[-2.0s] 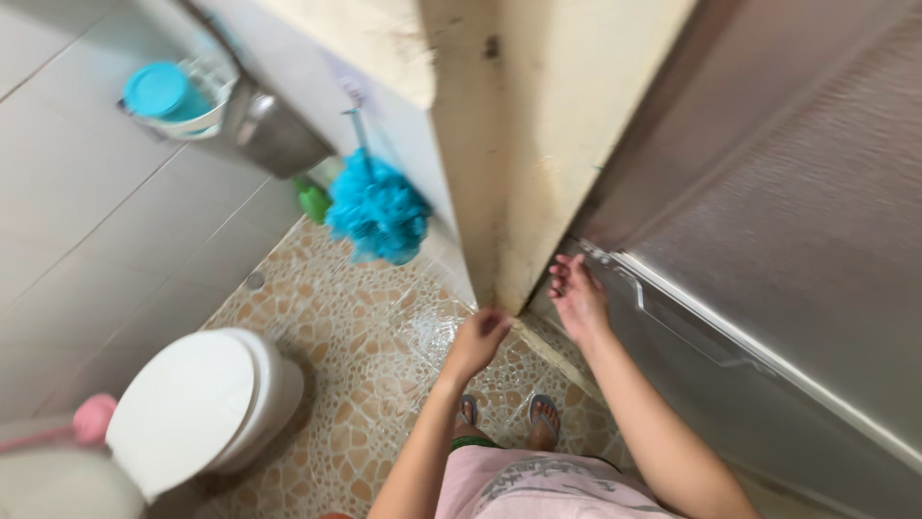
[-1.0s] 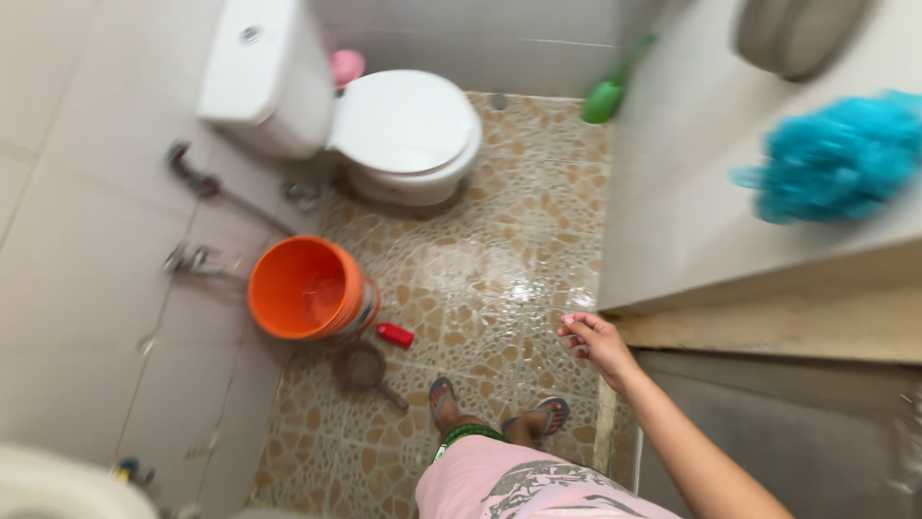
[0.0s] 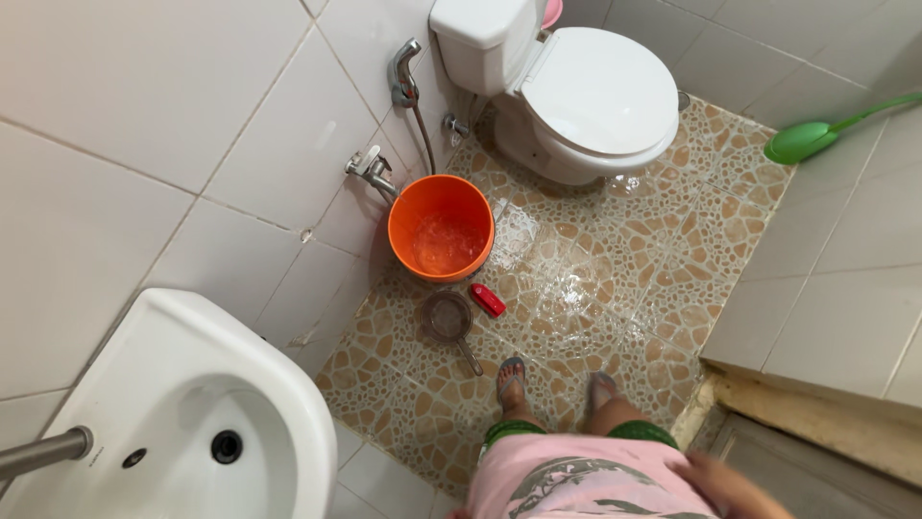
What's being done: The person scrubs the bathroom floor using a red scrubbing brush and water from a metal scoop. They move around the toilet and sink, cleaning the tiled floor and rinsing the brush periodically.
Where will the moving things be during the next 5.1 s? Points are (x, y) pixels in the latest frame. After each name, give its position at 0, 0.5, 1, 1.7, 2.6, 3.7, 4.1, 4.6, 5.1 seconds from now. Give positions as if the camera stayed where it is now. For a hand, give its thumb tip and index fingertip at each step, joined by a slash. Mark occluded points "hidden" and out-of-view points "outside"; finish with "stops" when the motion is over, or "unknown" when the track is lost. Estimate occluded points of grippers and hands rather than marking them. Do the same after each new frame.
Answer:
red scrubbing brush: (487, 300) (487, 300) (487, 300) (487, 307) (576, 295) (547, 282) (531, 262) (598, 251) (573, 302)
gray-brown water scoop with handle: (448, 317) (448, 317) (448, 317) (454, 328) (528, 317) (523, 308) stops
left hand: (424, 462)/(421, 462) (457, 418)/(451, 414) (478, 332)/(475, 333) (470, 342)/(467, 346) (519, 333)/(518, 340) (515, 326)/(517, 335) (516, 325)/(517, 334) (522, 324)/(522, 335) (523, 323)/(525, 334)
right hand: (674, 466)/(684, 437) (733, 400)/(731, 391) (535, 305)/(535, 300) (491, 321)/(488, 298) (592, 309)/(577, 287) (554, 296)/(543, 277) (537, 276)/(528, 255) (596, 265)/(605, 243) (577, 316)/(571, 299)

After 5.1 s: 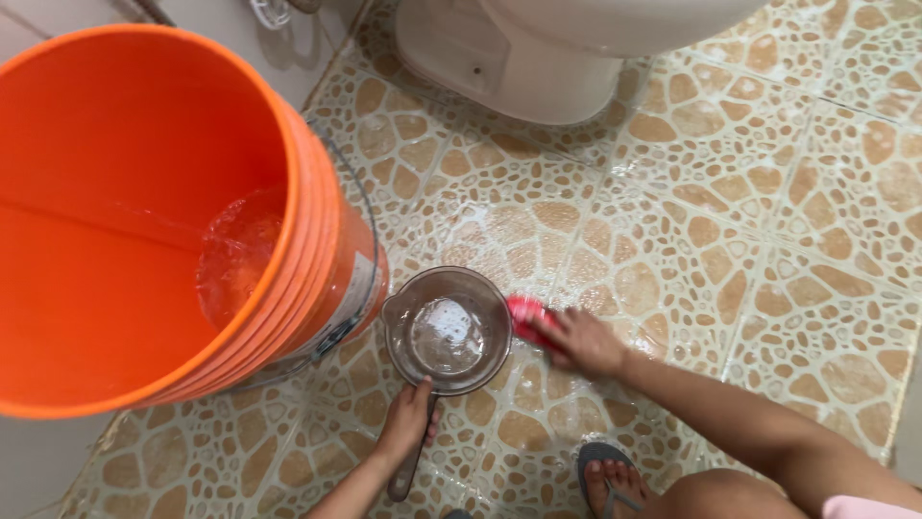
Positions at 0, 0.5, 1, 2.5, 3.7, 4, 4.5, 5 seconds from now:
red scrubbing brush: (537, 324) (609, 274) (795, 262) (760, 285) (787, 279) (747, 244) (607, 198) (473, 205)
gray-brown water scoop with handle: (447, 333) (466, 323) (485, 308) (550, 255) (527, 252) (533, 250) (471, 293) (456, 304)
left hand: (426, 379)/(431, 404) (446, 364)/(450, 392) (459, 350)/(463, 373) (519, 279)/(512, 298) (505, 287)/(499, 315) (517, 288)/(503, 316) (453, 333)/(453, 367) (446, 347)/(457, 380)
right hand: (552, 353)/(536, 315) (623, 279)/(625, 279) (747, 272)/(808, 246) (733, 307)/(783, 276) (796, 284)/(788, 291) (726, 263)/(757, 242) (616, 230)/(623, 184) (491, 236)/(470, 194)

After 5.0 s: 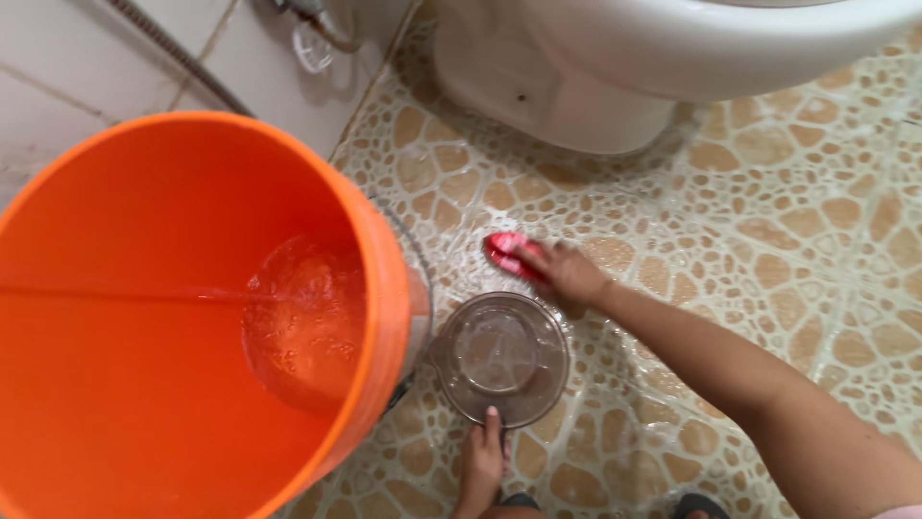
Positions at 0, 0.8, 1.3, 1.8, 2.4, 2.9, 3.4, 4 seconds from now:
red scrubbing brush: (517, 257) (602, 196) (689, 376) (687, 342) outside (738, 324) (763, 322) (750, 284)
gray-brown water scoop with handle: (500, 362) (501, 384) (535, 364) (582, 334) (577, 333) (624, 291) (655, 263) (708, 268)
left hand: (490, 410)/(503, 447) (484, 429)/(492, 470) (516, 410)/(518, 452) (559, 379)/(555, 419) (554, 375)/(552, 413) (595, 324)/(599, 355) (648, 301)/(627, 329) (733, 334)/(724, 315)
right hand: (536, 288)/(515, 246) (601, 231)/(617, 175) (711, 395)/(694, 373) (698, 382)/(679, 347) (902, 353)/outside (744, 361)/(737, 314) (750, 351)/(784, 306) (735, 316)/(769, 270)

